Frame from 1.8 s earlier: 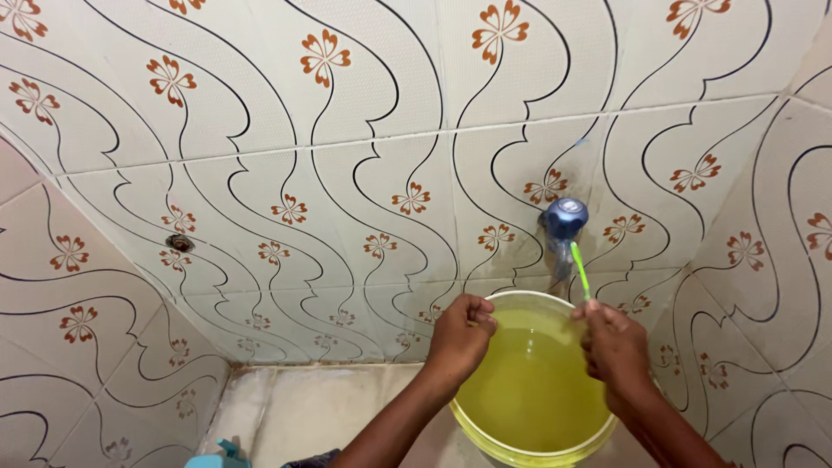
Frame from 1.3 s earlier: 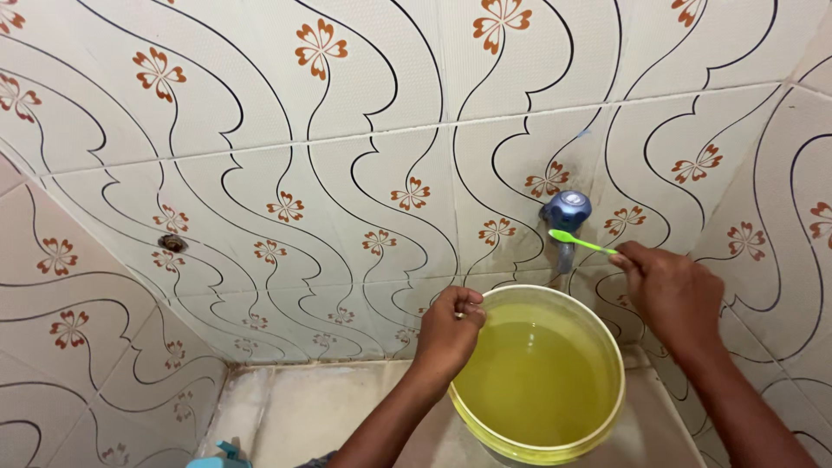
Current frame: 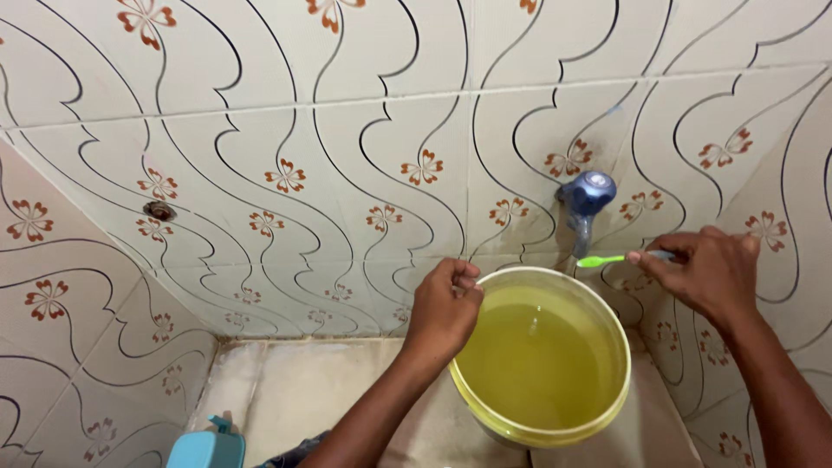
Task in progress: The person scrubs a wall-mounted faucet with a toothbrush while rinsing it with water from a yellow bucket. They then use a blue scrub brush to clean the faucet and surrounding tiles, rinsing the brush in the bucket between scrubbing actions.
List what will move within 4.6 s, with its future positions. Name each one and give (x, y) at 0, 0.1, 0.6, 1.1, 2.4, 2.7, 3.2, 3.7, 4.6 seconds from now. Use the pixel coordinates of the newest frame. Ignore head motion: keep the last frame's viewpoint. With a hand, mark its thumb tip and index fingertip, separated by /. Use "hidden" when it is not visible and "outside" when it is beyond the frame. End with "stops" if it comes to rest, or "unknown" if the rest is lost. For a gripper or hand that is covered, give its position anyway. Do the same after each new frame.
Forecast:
green toothbrush: (637, 257) (640, 253) (639, 237) (623, 251) (626, 254) (631, 241) (628, 259) (635, 229) (592, 249)
left hand: (476, 288)/(472, 276) (476, 289)/(472, 276) (494, 293)/(489, 280) (490, 287)/(486, 275) (483, 283)/(477, 270) (482, 278)/(479, 267) (484, 282)/(481, 270) (484, 286)/(481, 276) (493, 292)/(490, 279)
right hand: (629, 262)/(653, 258) (633, 256)/(653, 255) (627, 247)/(645, 244) (614, 249)/(631, 249) (625, 256)/(638, 256) (629, 251)/(640, 251) (624, 255)/(640, 250) (635, 234)/(655, 238) (586, 253)/(573, 261)

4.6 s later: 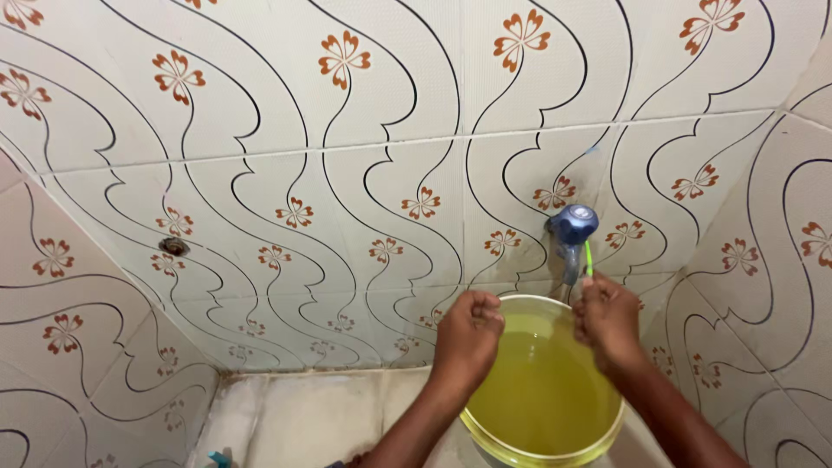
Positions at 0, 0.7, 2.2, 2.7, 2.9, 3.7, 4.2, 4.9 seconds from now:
green toothbrush: (589, 276) (591, 272) (591, 270) (609, 257) (613, 277) (608, 282) (618, 272) (615, 296)
left hand: (498, 316)/(494, 304) (501, 317)/(496, 306) (494, 296)/(487, 285) (486, 282)/(482, 270) (479, 280)/(475, 268) (471, 285)/(467, 274) (478, 290)/(473, 279) (477, 285)/(477, 277)
right hand: (584, 279)/(572, 287) (587, 277)/(585, 294) (581, 275)/(578, 284) (620, 271)/(619, 258) (623, 283)/(623, 275) (612, 291)/(616, 283) (618, 287)/(623, 280) (621, 291)/(626, 287)

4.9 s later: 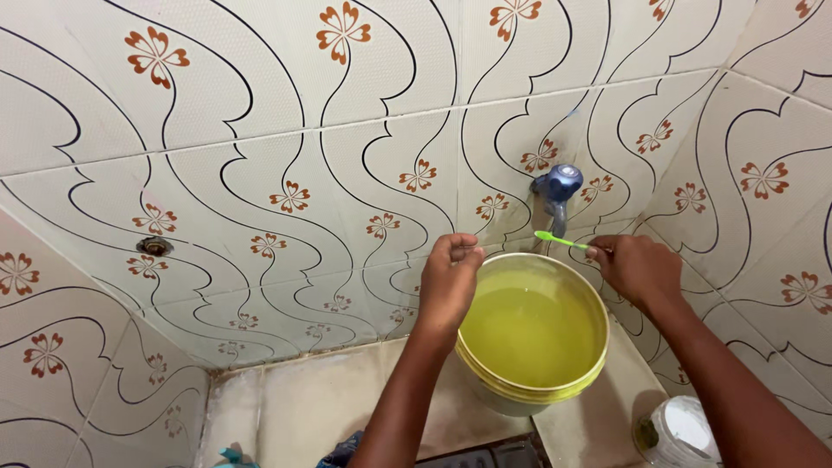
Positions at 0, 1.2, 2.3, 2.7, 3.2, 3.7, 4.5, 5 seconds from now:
green toothbrush: (588, 247) (603, 214) (589, 217) (610, 208) (600, 212) (599, 201) (609, 204) (613, 207)
right hand: (593, 242)/(595, 238) (604, 218)/(606, 224) (587, 230)/(594, 230) (604, 219)/(614, 220) (586, 218)/(601, 216) (587, 211)/(604, 206) (596, 214)/(610, 209) (602, 209)/(612, 209)

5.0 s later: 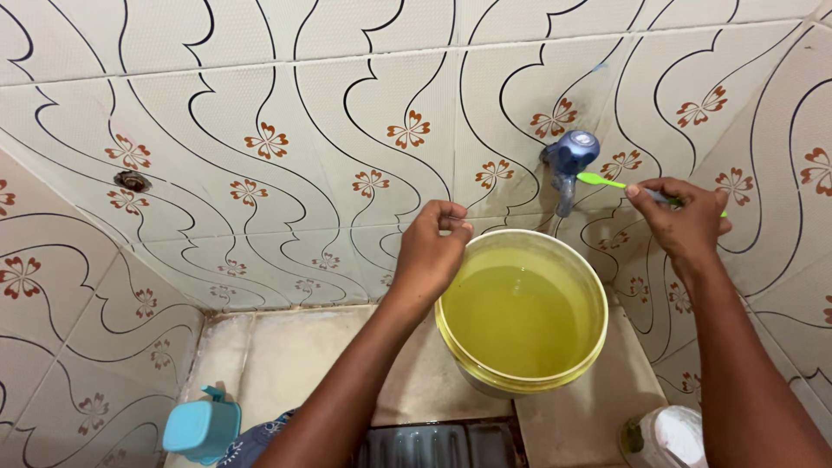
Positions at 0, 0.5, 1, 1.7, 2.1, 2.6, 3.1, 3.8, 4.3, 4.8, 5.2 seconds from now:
green toothbrush: (641, 191) (631, 178) (631, 183) (623, 178) (650, 152) (661, 157) (647, 164) (654, 165) (640, 199) (648, 186) (704, 210)
left hand: (467, 223)/(460, 214) (468, 224)/(462, 214) (469, 230)/(462, 218) (464, 227)/(457, 215) (463, 230)/(456, 218) (463, 232)/(458, 219) (470, 234)/(464, 222) (467, 233)/(462, 222) (473, 235)/(468, 221) (480, 238)/(473, 226) (487, 236)/(481, 223)
right hand: (626, 192)/(640, 193) (618, 185)/(629, 179) (610, 189)/(623, 183) (592, 187)/(610, 178) (616, 162)/(632, 161) (641, 154)/(655, 153) (632, 157)/(638, 164) (629, 160)/(637, 166) (623, 199)/(635, 200) (627, 189)/(632, 187) (679, 210)/(685, 213)

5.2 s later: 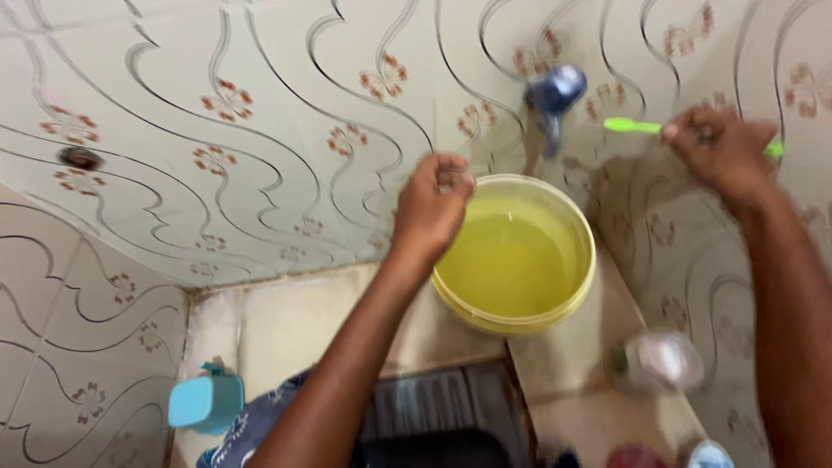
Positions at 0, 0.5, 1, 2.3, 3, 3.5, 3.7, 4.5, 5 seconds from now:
green toothbrush: (685, 133) (766, 325) outside outside hidden hidden hidden hidden hidden
red round lid: (637, 458) (637, 458) (637, 458) (634, 423) (661, 357) (648, 335) (646, 326) (678, 385) (637, 372)
clear plastic jar of white powder: (657, 361) (657, 361) (657, 361) (657, 361) (657, 361) (618, 344) (613, 340) (636, 389) (615, 387)
left hand: (467, 180)/(460, 168) (505, 208)/(500, 190) unknown
right hand: (660, 134)/(666, 138) (762, 326)/(752, 334) outside (600, 438)/(631, 409) (653, 349)/(693, 368) (623, 338)/(671, 325) (619, 329)/(666, 314) (621, 371)/(675, 339) (561, 230)/(555, 227)

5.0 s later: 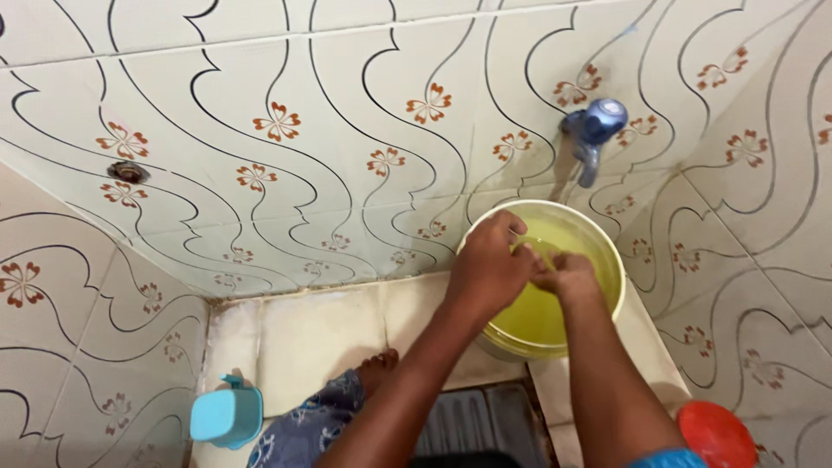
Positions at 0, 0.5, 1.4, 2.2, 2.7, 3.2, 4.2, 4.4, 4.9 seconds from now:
left hand: (527, 246)/(518, 230) (518, 240)/(508, 224) (527, 263)/(517, 245) (527, 267)/(520, 245) (513, 260)/(506, 240) (512, 257)/(502, 238) (512, 241)/(507, 231) (514, 241)/(509, 231) (515, 251)/(510, 239)
right hand: (591, 260)/(585, 256) (593, 232)/(589, 223) (607, 280)/(605, 277) (639, 65)/(615, 94) (627, 290)/(615, 287) (640, 185)/(635, 193) (586, 123)/(596, 131) (576, 127)/(590, 121) (565, 299)/(561, 300)

